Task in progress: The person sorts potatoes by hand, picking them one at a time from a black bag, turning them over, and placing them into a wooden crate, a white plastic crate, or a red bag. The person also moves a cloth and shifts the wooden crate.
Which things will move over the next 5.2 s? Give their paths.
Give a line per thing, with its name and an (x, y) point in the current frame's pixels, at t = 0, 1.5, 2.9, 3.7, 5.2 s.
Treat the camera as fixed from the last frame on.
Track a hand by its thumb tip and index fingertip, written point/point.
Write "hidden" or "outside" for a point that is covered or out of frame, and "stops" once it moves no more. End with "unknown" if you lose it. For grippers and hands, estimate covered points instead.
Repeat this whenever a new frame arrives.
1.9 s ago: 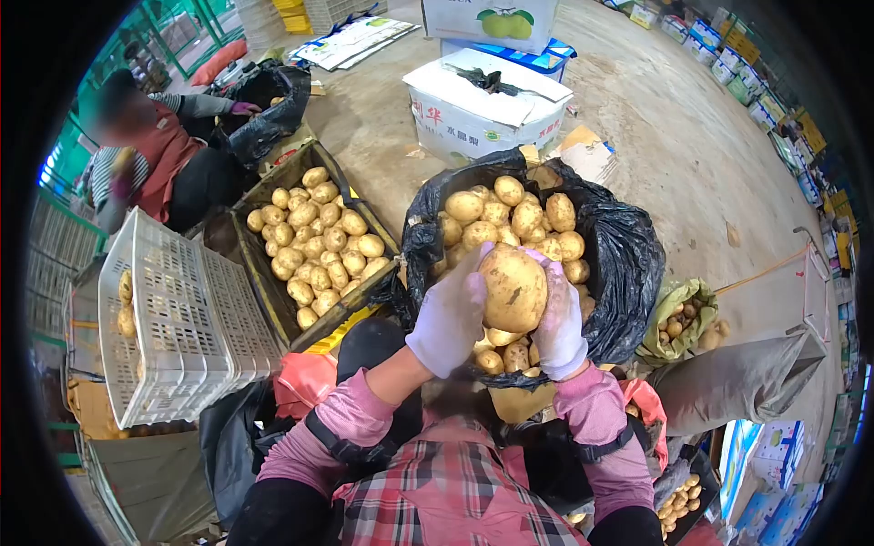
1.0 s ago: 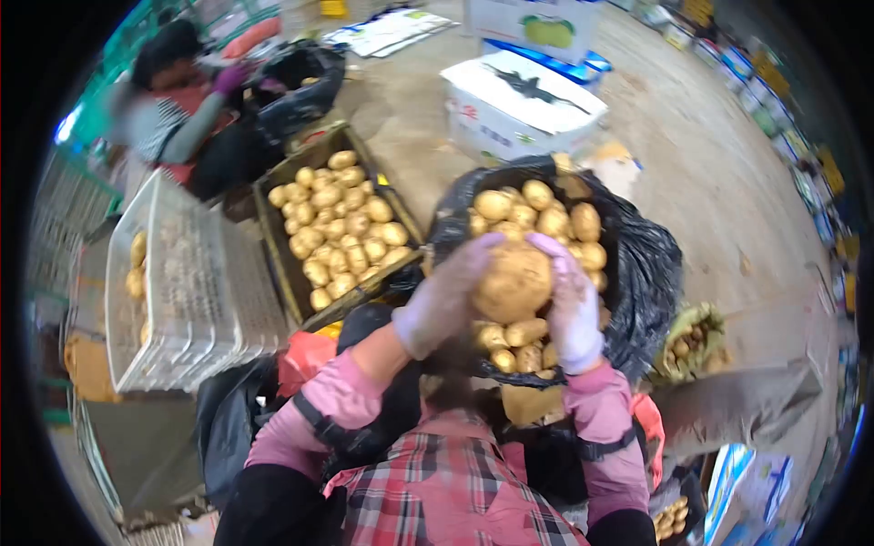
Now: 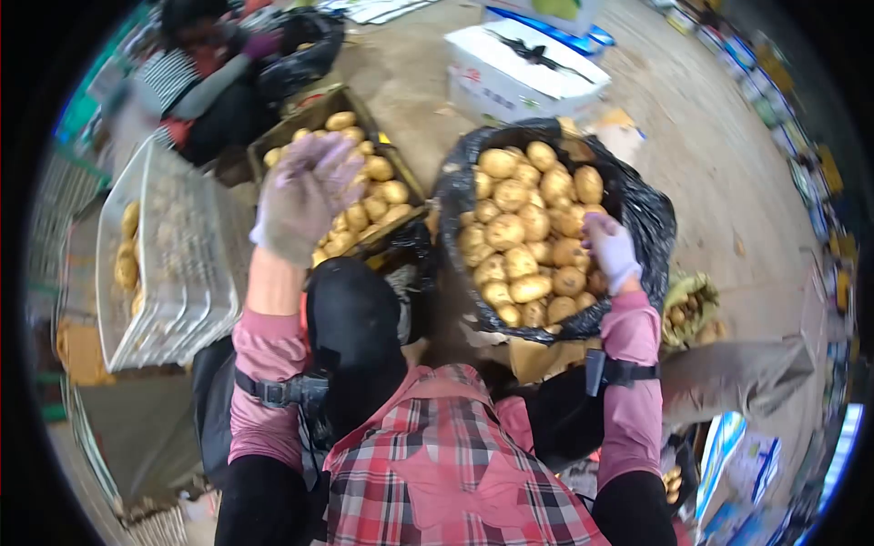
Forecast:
oblong potato: hidden (528, 198) (540, 194) (538, 208) (322, 202)
left hand: (304, 142)/(336, 135) (531, 212)/(512, 173) (534, 201)/(531, 171) (516, 228)/(526, 172) (334, 199)/(322, 192)
right hand: (588, 220)/(582, 219) (571, 192)/(551, 177) (583, 188)/(551, 172) (553, 199)/(547, 182) (557, 195)/(553, 190)

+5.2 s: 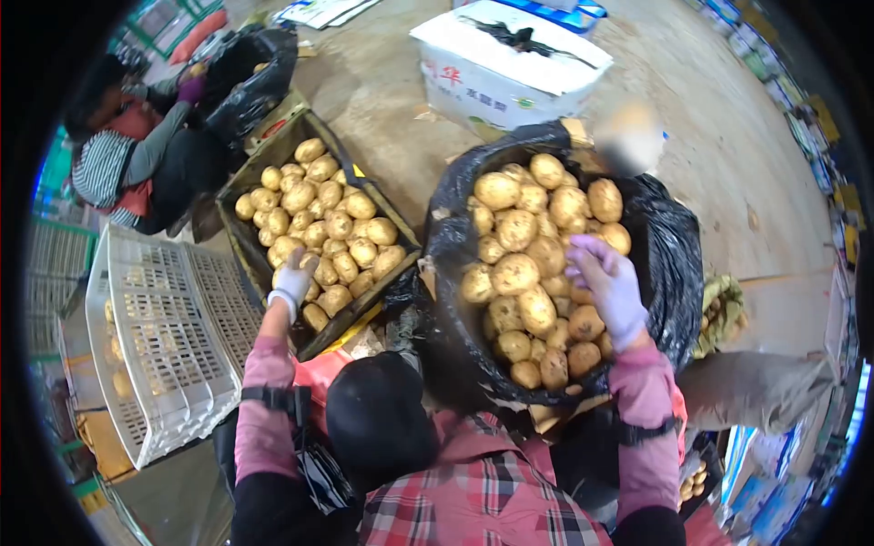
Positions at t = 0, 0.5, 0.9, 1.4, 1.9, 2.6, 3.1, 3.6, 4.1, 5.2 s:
large brownish oval potato: hidden (507, 279) (506, 344) (542, 348) (524, 335) (523, 345) (526, 331) (526, 337) (536, 345) (531, 367)
left hand: (314, 258)/(301, 248) (446, 345)/(439, 299) (475, 313)/(515, 298) (515, 318)/(559, 305) (514, 327)/(498, 277) (462, 297)/(519, 309) (522, 332)/(498, 276) (472, 301)/(528, 284) (506, 346)/(512, 283) (540, 365)/(522, 299)
right hand: (579, 253)/(572, 240) (507, 300)/(513, 257) (490, 381)/(527, 286) (593, 292)/(569, 281) (541, 387)/(532, 291) (572, 372)/(556, 307) (531, 387)/(553, 288) (541, 375)/(561, 287) (567, 354)/(551, 307) (518, 405)/(581, 333)

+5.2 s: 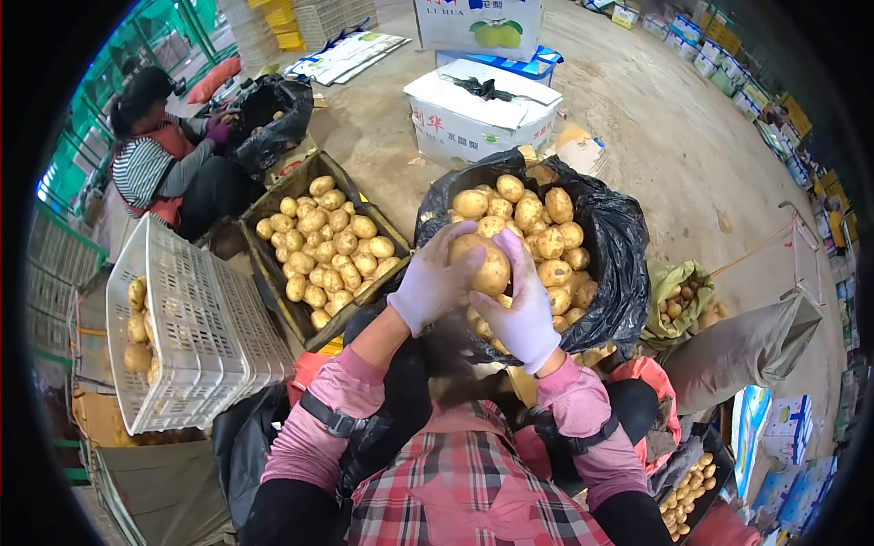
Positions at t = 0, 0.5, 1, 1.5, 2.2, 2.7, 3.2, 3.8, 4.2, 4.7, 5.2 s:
large brownish oval potato: (481, 265) (526, 265) hidden hidden hidden hidden hidden hidden hidden hidden hidden
round yellow potato: hidden hidden hidden (512, 247) (434, 241) (451, 256) (467, 255) (469, 259) (437, 253) (433, 263) (434, 268)
left hand: (483, 254)/(472, 229) (443, 254)/(451, 239) (427, 234)/(442, 232) (421, 235)/(435, 232) (408, 244)/(409, 222) (417, 235)/(456, 232) (465, 255)/(453, 219) (432, 238)/(464, 226) (419, 226)/(460, 223) (413, 224)/(453, 223) (400, 227)/(452, 232)
right hand: (476, 297)/(508, 231) (514, 279)/(553, 236) (819, 241)/(831, 238) (510, 238)/(517, 219) (427, 267)/(433, 207) (466, 253)/(476, 220) (458, 288)/(497, 224) (505, 249)/(498, 232) (452, 278)/(449, 238) (444, 242)/(434, 208) (460, 258)/(483, 203)

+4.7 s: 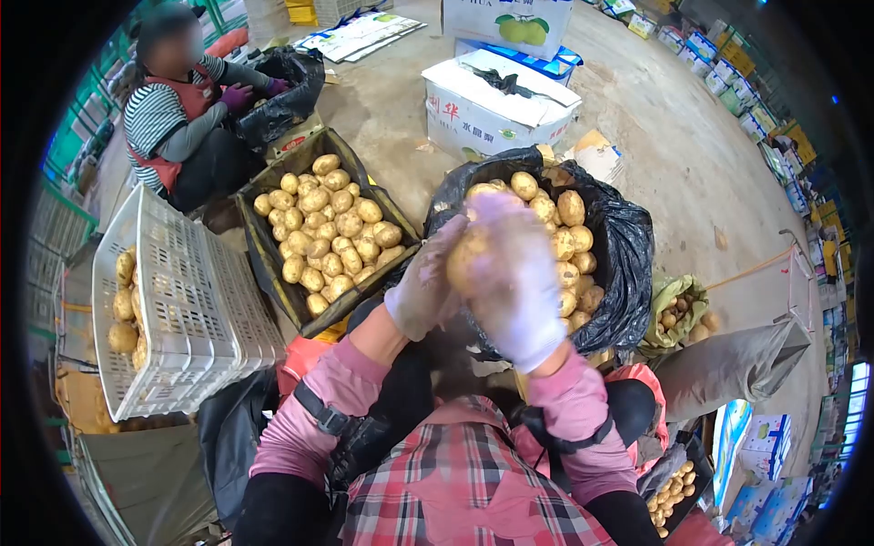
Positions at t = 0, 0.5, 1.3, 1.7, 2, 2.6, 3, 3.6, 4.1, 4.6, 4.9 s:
round yellow potato: (474, 262) (473, 267) (443, 264) (429, 263) (322, 254) (293, 267) hidden hidden hidden hidden hidden
round blotchy potato: hidden hidden hidden hidden hidden hidden (509, 271) (515, 248) (494, 263) (499, 267) (509, 276)
left hand: (453, 218)/(493, 221) (438, 219)/(490, 230) (464, 259)/(476, 225) (454, 254)/(462, 220) (289, 223)/(339, 207) (310, 283)/(305, 256) (320, 274)/(305, 262) (416, 240)/(419, 217) (500, 305)/(471, 221) (490, 289)/(477, 220) (473, 256)/(481, 236)
right hand: (492, 242)/(485, 205) (504, 260)/(531, 205) (412, 254)/(396, 216) (442, 243)/(443, 195) (497, 252)/(510, 226) (479, 320)/(482, 300) (502, 279)/(518, 252) (513, 269)/(519, 220) (494, 284)/(518, 223) (544, 250)/(526, 231) (525, 279)/(523, 244)

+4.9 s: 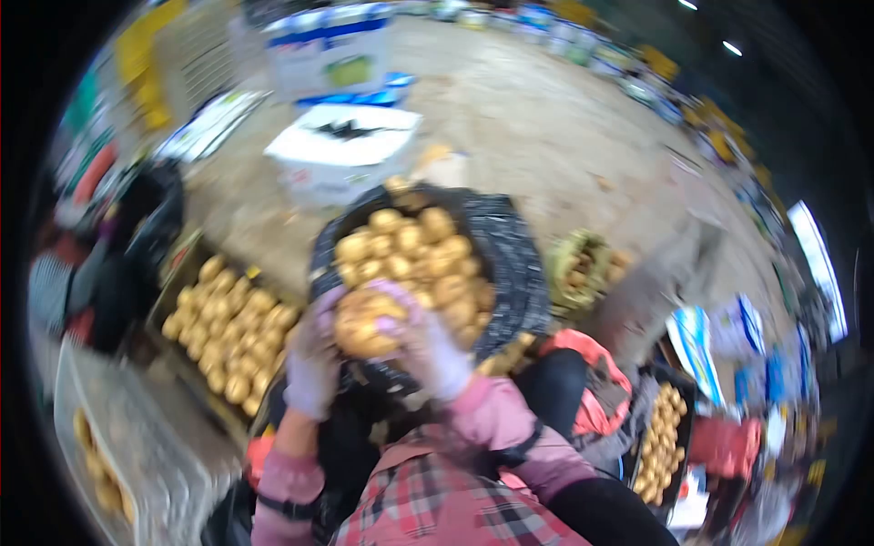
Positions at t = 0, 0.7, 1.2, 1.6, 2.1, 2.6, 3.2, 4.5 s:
round blotchy potato: (369, 322) (612, 358) (575, 348) (580, 351) (580, 351) (580, 351) (580, 351) hidden
gray-brown cloth: hidden (600, 387) (600, 387) (600, 387) (600, 387) (599, 389) (619, 229) (386, 433)
red bag: (591, 384) (591, 384) (591, 384) (587, 366) (604, 370) (584, 375) stops
left hand: (333, 318)/(340, 295) (341, 314)/(342, 301) (346, 315)/(342, 306) (342, 316)/(336, 309) (353, 316)/(349, 310) (356, 325)/(355, 317) (426, 300)/(403, 298) (297, 316)/(339, 292)
right hand: (382, 319)/(376, 287) (605, 350)/(616, 345) (574, 348)/(576, 342) (596, 338)/(594, 335) (629, 348)/(629, 345) (605, 396)/(605, 386) (646, 224)/(648, 208) (391, 428)/(386, 415)

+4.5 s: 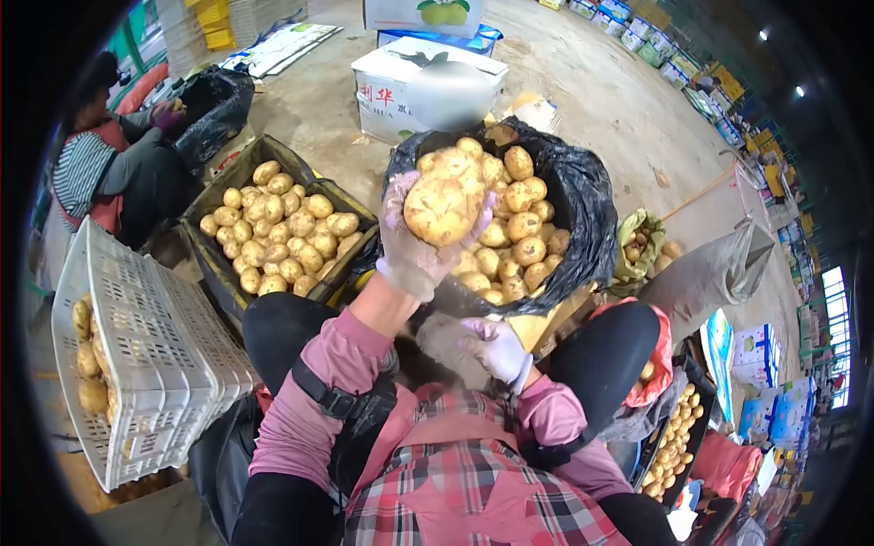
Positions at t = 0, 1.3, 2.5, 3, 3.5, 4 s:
large speckled potato: (441, 209) hidden (668, 303) hidden hidden hidden
large scarred yellow potato: hidden hidden hidden hidden (522, 248) (464, 222)
left hand: (412, 176)/(465, 163) (448, 176)/(456, 178) (484, 218)/(484, 216) (442, 191)/(449, 193) (430, 201)/(437, 201) (437, 207)/(454, 200)
right hand: (458, 343)/(454, 328) (649, 279)/(654, 267) (665, 297)/(675, 295) (653, 250)/(656, 240) (513, 254)/(520, 246) (456, 248)/(477, 191)

